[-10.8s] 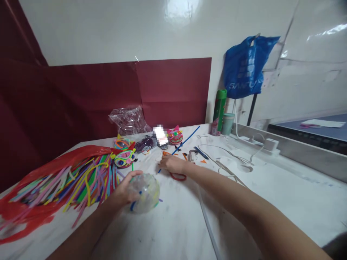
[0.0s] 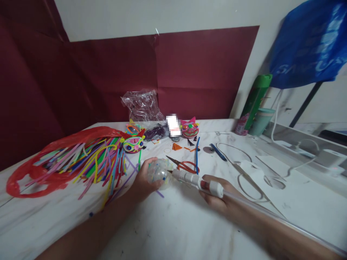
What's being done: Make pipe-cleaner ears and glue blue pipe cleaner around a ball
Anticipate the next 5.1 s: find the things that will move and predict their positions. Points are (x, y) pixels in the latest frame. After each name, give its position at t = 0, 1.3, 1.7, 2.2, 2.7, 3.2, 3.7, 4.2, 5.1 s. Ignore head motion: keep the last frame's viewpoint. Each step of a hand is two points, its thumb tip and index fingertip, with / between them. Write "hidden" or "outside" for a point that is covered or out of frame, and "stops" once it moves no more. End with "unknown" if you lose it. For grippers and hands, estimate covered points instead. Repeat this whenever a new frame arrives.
blue pipe cleaner: (197, 155) (199, 153) (190, 160) (192, 160) (193, 160) (197, 159) (198, 162) (194, 161) (172, 160)
white hot glue gun: (197, 182) (222, 170) stops
left hand: (162, 180)/(156, 160) (158, 176)/(155, 159) (161, 183)/(159, 161) (161, 183)/(160, 161) (162, 184)/(160, 161) (162, 184)/(161, 161) (164, 183)/(161, 162) (164, 184)/(162, 162) (156, 175)/(156, 159)
right hand: (202, 192)/(210, 197) (195, 165)/(192, 168) (170, 172)/(169, 176) (170, 174)/(169, 177) (171, 174)/(170, 178) (171, 174)/(172, 181) (173, 176)/(172, 175) (173, 174)/(172, 172) (168, 177)/(158, 173)

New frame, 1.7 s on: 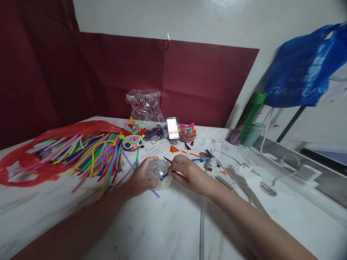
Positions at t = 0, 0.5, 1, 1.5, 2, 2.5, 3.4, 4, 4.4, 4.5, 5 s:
blue pipe cleaner: (191, 162) (192, 162) (192, 162) (197, 162) (197, 164) (193, 163) (172, 161) (168, 162) (173, 158) (172, 158) (168, 160)
left hand: (160, 181)/(158, 160) (159, 182)/(159, 161) (160, 183)/(160, 160) (160, 183)/(160, 160) (163, 182)/(161, 161) (162, 183)/(161, 162) (156, 174)/(155, 158) stops
right hand: (171, 172)/(169, 175) (169, 173)/(168, 177) (170, 174)/(168, 178) (171, 173)/(171, 180) (171, 176)/(171, 174) (171, 174)/(171, 173) (167, 177)/(158, 172) stops

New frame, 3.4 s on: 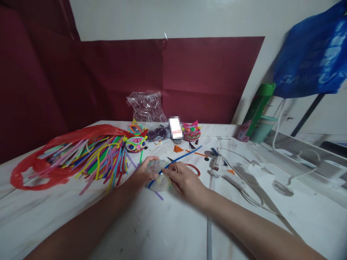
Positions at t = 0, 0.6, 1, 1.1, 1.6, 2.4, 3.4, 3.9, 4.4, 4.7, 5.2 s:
blue pipe cleaner: (175, 161) (170, 163) (175, 158) (174, 158) (170, 161) (168, 164) (173, 158) (179, 159) (180, 160) (174, 166) (174, 166)
left hand: (158, 175)/(158, 159) (158, 176)/(158, 160) (158, 175)/(157, 160) (158, 175)/(157, 160) (159, 176)/(158, 160) (161, 174)/(159, 161) (156, 179)/(157, 160) (157, 179)/(157, 160) (161, 182)/(160, 160) (155, 170)/(161, 159) (162, 174)/(161, 160)
right hand: (170, 178)/(160, 173) (172, 177)/(162, 171) (172, 179)/(162, 173) (172, 179)/(161, 171) (173, 178)/(161, 171) (172, 180)/(160, 173) (169, 176)/(169, 170) (169, 177)/(170, 170) (167, 176)/(174, 172) stops

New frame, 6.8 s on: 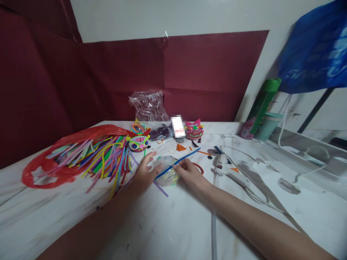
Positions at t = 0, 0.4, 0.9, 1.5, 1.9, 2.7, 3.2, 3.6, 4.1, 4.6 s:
blue pipe cleaner: (177, 162) (183, 159) (188, 157) (187, 159) (189, 158) (189, 156) (189, 156) (188, 157) (182, 154) (177, 149)
left hand: (161, 165)/(157, 154) (163, 171)/(161, 158) (162, 173)/(157, 157) (166, 180)/(160, 160) (167, 181)/(161, 160) (167, 182)/(161, 161) (168, 184)/(161, 161) (167, 185)/(161, 163) (162, 178)/(156, 155) (162, 167)/(157, 154)
right hand: (173, 166)/(178, 168) (170, 170)/(179, 170) (167, 174)/(174, 168) (169, 175)/(175, 171) (170, 175)/(176, 171) (170, 175)/(176, 171) (170, 177)/(176, 172) (169, 178)/(176, 173) (177, 167)/(179, 164) (226, 169)/(220, 168)

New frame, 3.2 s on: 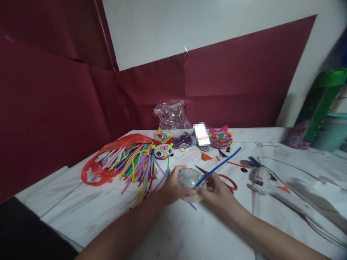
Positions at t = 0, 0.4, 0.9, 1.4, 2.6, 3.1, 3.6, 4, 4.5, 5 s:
translucent plastic ball: (191, 185) (191, 186) (187, 180) (187, 175) (186, 175) (187, 175) (190, 179) stops
blue pipe cleaner: (218, 166) (217, 167) (210, 163) (203, 158) (190, 156) (195, 153) (207, 157) (211, 160) stops
white hot glue gun: (273, 188) (273, 188) (273, 188) (267, 181) (267, 170) (265, 178) (233, 197) stops
left hand: (196, 194)/(186, 169) (195, 195)/(187, 170) (189, 187)/(181, 162) (189, 175)/(182, 161) (183, 175)/(181, 160) (185, 176)/(181, 160) (191, 183)/(186, 164) (195, 186)/(189, 165) stops
right hand: (197, 186)/(203, 181) (196, 187)/(203, 183) (205, 177)/(206, 173) (269, 185)/(260, 182) (268, 178)/(254, 182) (263, 186)/(252, 193) (239, 210)/(236, 213) (239, 211)/(237, 216) (240, 212)/(243, 219) (240, 216)/(248, 223)

